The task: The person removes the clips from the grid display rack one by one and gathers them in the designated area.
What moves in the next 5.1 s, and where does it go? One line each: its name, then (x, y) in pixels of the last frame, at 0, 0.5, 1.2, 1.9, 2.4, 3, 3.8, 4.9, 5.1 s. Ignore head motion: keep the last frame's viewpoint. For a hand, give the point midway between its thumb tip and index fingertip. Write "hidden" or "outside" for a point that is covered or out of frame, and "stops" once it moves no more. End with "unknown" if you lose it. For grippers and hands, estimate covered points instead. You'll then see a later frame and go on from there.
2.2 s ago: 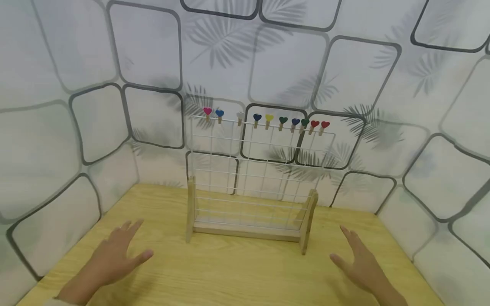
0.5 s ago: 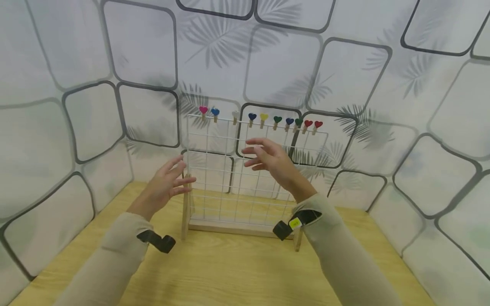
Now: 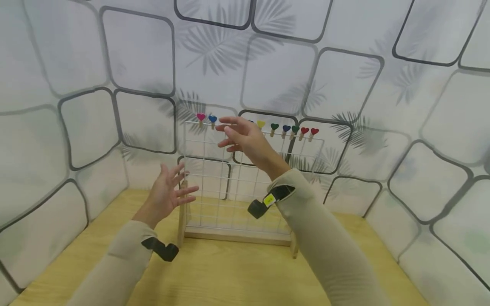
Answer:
pink heart clip: (201, 119) (201, 119) (200, 117) (200, 115) (208, 116) (255, 146) (299, 192) (320, 245) (320, 250)
left hand: (176, 162) (176, 163) (177, 165) (177, 164) (177, 164) (180, 166) (183, 172) (188, 174) (187, 173)
right hand: (222, 126) (207, 114) (198, 118) (199, 114) (208, 113) (255, 143) (298, 187) (320, 238) (320, 244)

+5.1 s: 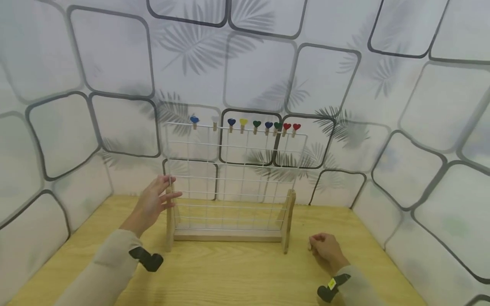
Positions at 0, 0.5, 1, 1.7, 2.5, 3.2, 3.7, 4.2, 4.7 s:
right hand: (310, 239) (308, 241) (309, 240) (309, 219) (271, 183) (226, 152) (205, 133) (198, 120) (191, 118)

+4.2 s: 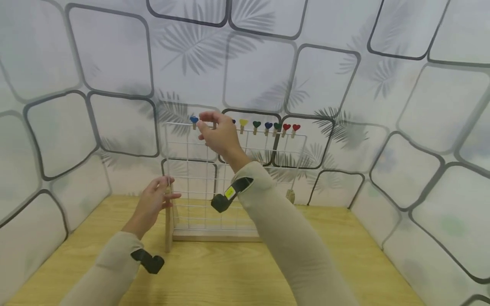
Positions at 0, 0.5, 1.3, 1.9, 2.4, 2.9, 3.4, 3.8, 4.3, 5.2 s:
light blue heart clip: (194, 122) (193, 120) (191, 116) (221, 140) (252, 167) (287, 190) (310, 211) (316, 226) (321, 239) (317, 244)
right hand: (198, 120) (191, 118) (189, 115) (217, 139) (250, 164) (284, 188) (308, 208) (314, 224) (319, 237) (317, 242)

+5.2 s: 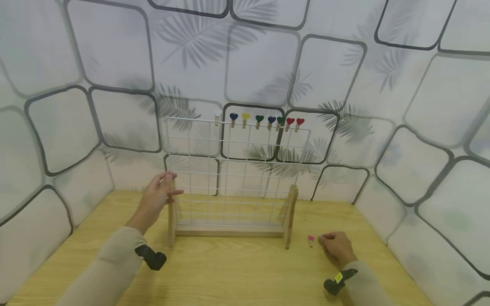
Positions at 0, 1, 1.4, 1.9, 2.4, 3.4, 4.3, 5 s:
right hand: (320, 238) (315, 211) (299, 190) (284, 175) (254, 141) (220, 105) (215, 115) (219, 114)

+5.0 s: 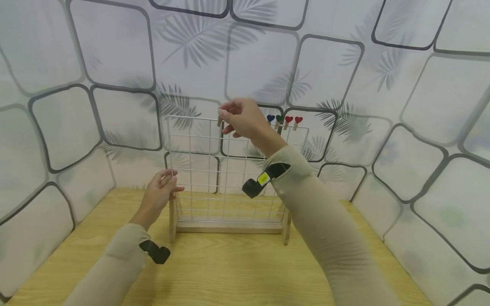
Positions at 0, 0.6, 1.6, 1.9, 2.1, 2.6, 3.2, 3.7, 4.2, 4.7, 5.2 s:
white heart clip: (220, 118) (271, 151) (317, 207) (323, 222) (326, 228) (329, 236) (327, 236) (327, 237) (327, 237) (327, 237) hidden
right hand: (219, 112) (271, 149) (315, 203) (322, 218) (325, 225) (329, 235) (329, 235) (329, 223) (312, 199) (297, 185) (270, 154)

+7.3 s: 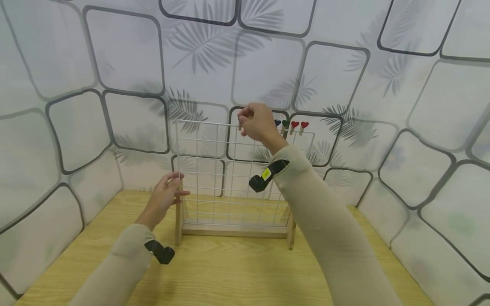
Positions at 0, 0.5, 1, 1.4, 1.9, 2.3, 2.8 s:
dark blue heart clip: (240, 122) (240, 120) (236, 130) (257, 149) (287, 177) (312, 204) (331, 228)
right hand: (239, 118) (238, 116) (237, 126) (256, 145) (287, 173) (311, 200) (330, 224)

